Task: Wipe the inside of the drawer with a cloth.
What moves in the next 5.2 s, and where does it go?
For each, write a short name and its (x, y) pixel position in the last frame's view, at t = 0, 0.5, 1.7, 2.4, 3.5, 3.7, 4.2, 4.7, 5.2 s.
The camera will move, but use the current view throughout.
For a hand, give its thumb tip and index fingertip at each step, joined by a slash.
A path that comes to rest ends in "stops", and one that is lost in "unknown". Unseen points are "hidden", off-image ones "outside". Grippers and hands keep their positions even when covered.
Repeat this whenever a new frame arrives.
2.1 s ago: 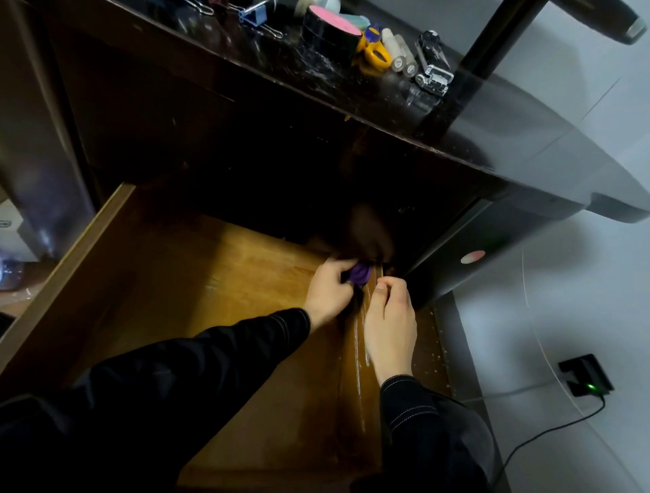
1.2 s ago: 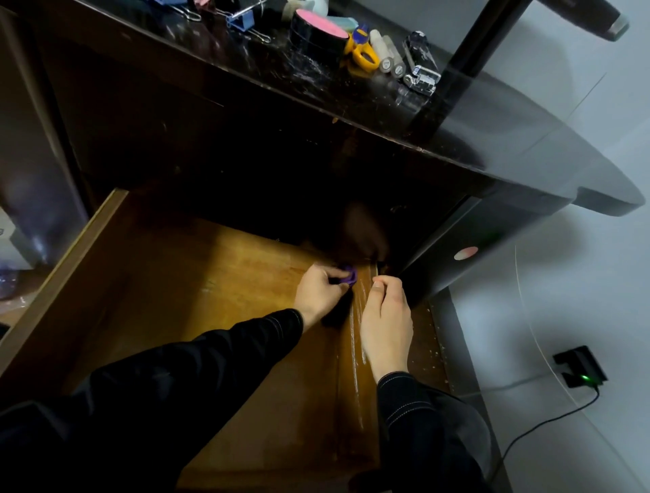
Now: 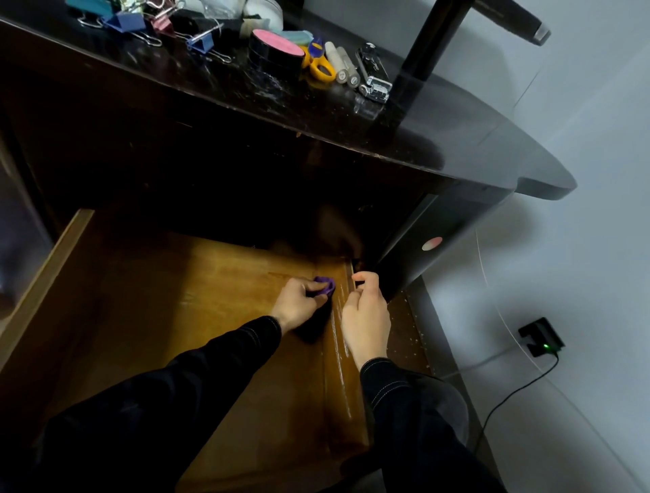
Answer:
purple cloth: (323, 289) (333, 277) (335, 277) (328, 295) (330, 305) (343, 284) (341, 293) (328, 327) (331, 325)
left hand: (325, 297)/(329, 287) (331, 284)/(336, 270) (331, 290)/(339, 273) (324, 312)/(333, 298) (326, 315)/(335, 303) (336, 301)/(346, 287) (331, 310)/(340, 298) (322, 333)/(330, 324) (338, 332)/(333, 314)
right hand: (357, 292)/(355, 277) (359, 291)/(355, 277) (362, 292)/(361, 279) (362, 292)/(361, 280) (367, 292)/(361, 282) (367, 292)/(362, 283) (366, 287)/(360, 283) (369, 284)/(361, 283) (370, 283)/(359, 285)

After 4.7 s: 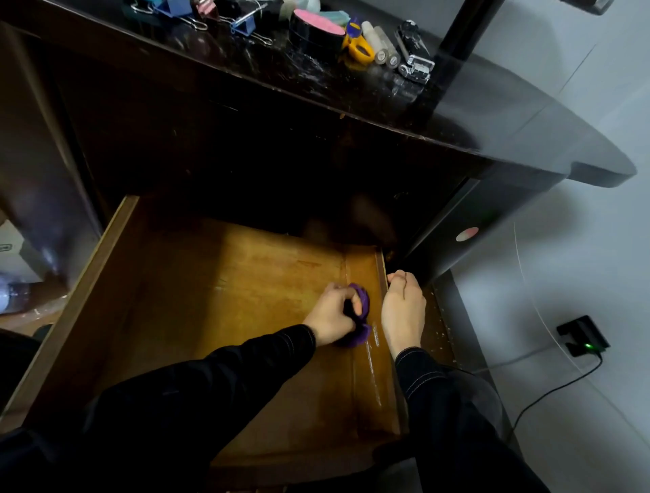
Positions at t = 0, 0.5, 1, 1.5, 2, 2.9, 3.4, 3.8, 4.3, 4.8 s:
purple cloth: (357, 316) (360, 314) (362, 312) (360, 322) (367, 309) (364, 325) (366, 348) (350, 308) (347, 310) (346, 336)
left hand: (351, 322)/(360, 313) (368, 321)/(362, 303) (369, 322)/(368, 310) (366, 330)/(368, 319) (374, 323)/(373, 310) (368, 346)/(368, 335) (367, 366)/(368, 356) (348, 306)/(354, 298) (340, 314)/(349, 309) (346, 336)/(352, 333)
right hand: (400, 274)/(390, 273) (401, 273)/(388, 275) (400, 273)/(389, 273) (399, 274)/(390, 272) (388, 289)/(379, 283) (397, 302)/(379, 305) stops

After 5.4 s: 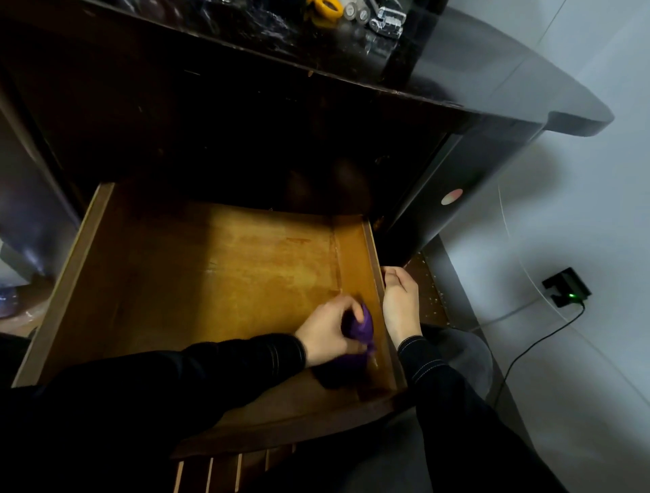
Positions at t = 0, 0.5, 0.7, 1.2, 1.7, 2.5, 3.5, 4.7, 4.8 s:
purple cloth: (354, 341) (365, 351) (368, 336) (374, 346) (372, 373) (370, 375) (355, 332) (513, 117) (548, 50)
left hand: (366, 348)/(360, 322) (372, 361)/(371, 342) (377, 346)/(375, 329) (378, 358)/(383, 343) (364, 384)/(375, 385) (354, 394)/(376, 386) (336, 354)/(342, 338) (411, 43)/(406, 37) (396, 52)/(367, 74)
right hand: (390, 270)/(374, 272) (391, 271)/(376, 271) (391, 269)/(375, 275) (388, 301)/(371, 291) (392, 303)/(377, 308) (392, 301)/(379, 306) (391, 301)/(385, 307) (527, 85)/(572, 15) outside

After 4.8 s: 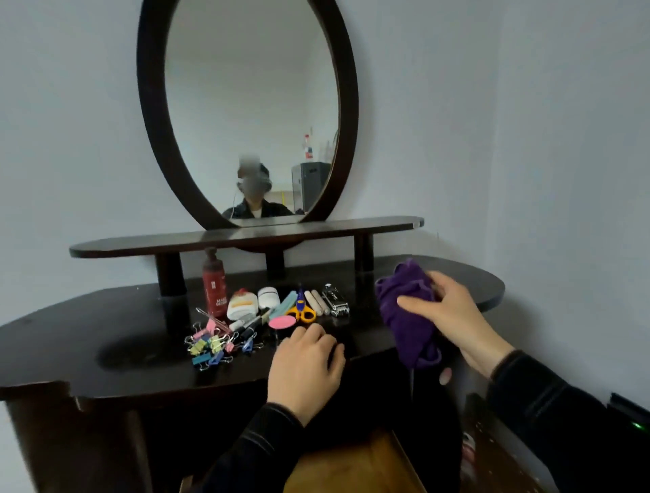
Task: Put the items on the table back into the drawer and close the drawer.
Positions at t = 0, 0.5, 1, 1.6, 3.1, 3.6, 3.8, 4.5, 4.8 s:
purple cloth: (409, 313) (395, 296) stops
dark red pump bottle: (214, 286) (214, 286) (214, 286) (214, 286) (181, 278) (168, 279) (152, 273) outside outside
white lotion bottle with red cap: (242, 305) (242, 305) (242, 305) (242, 305) (246, 308) (236, 283) (237, 275) outside outside
left hand: (342, 344)/(335, 351) (344, 342)/(334, 340) (310, 331)/(321, 324) (217, 278)/(187, 265) (201, 286)/(189, 288) (188, 288)/(178, 290) (175, 282)/(165, 286) outside outside
right hand: (396, 301)/(406, 276) (368, 304)/(378, 277) (316, 317)/(310, 292) (266, 312)/(271, 306) (220, 304)/(241, 295) (218, 285)/(236, 265) (214, 274)/(233, 254) outside outside

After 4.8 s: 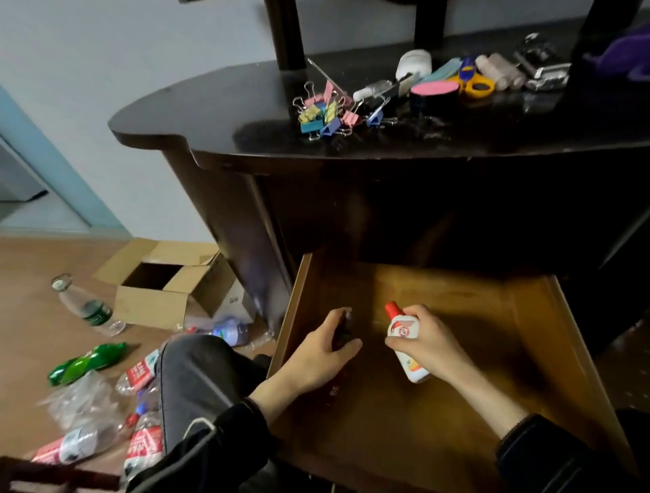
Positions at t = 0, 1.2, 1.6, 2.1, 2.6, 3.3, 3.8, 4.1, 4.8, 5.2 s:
dark red pump bottle: (338, 351) hidden hidden (304, 409) stops
white lotion bottle with red cap: (407, 344) (381, 375) (381, 385) (341, 418) (339, 422) (338, 426) (339, 422) stops
left hand: (361, 339)/(356, 312) (328, 374)/(333, 361) (327, 357)/(339, 343) (305, 332)/(311, 312) (305, 332)/(311, 323) (303, 332)/(309, 324) (305, 332)/(310, 323) (304, 331)/(310, 322) (308, 254)/(309, 238) (376, 77)/(346, 47)
right hand: (384, 341)/(399, 316) (378, 360)/(383, 336) (381, 372)/(387, 342) (350, 408)/(358, 364) (343, 416)/(351, 371) (317, 409)/(322, 354) (355, 411)/(343, 381) (355, 413)/(342, 382) (381, 264)/(369, 249) (433, 127)/(432, 126)

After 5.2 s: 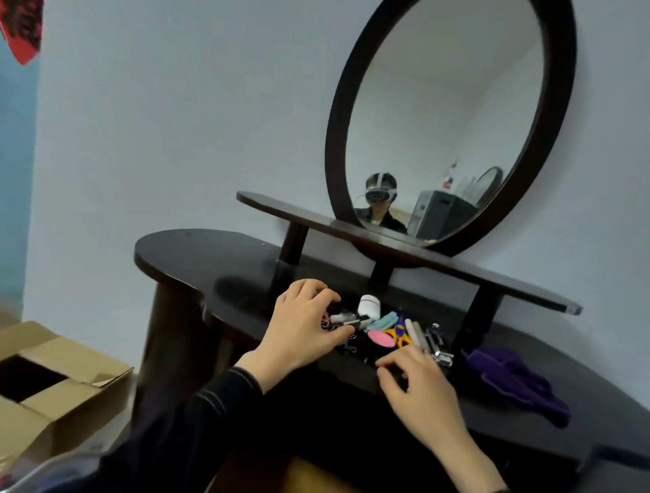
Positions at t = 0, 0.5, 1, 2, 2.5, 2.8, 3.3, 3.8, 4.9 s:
white rounded bottle with silver band: (369, 307) (369, 307) (363, 300) (372, 332) (338, 441) outside outside outside outside
left hand: (353, 328)/(340, 299) (354, 333)/(337, 311) (355, 335)/(338, 314) (315, 321)/(324, 314) (311, 470)/(305, 444) outside outside outside outside
right hand: (377, 369)/(376, 368) (380, 299)/(377, 306) (360, 310)/(373, 301) (375, 338)/(381, 321) (354, 454)/(365, 407) outside/(304, 487) outside outside outside

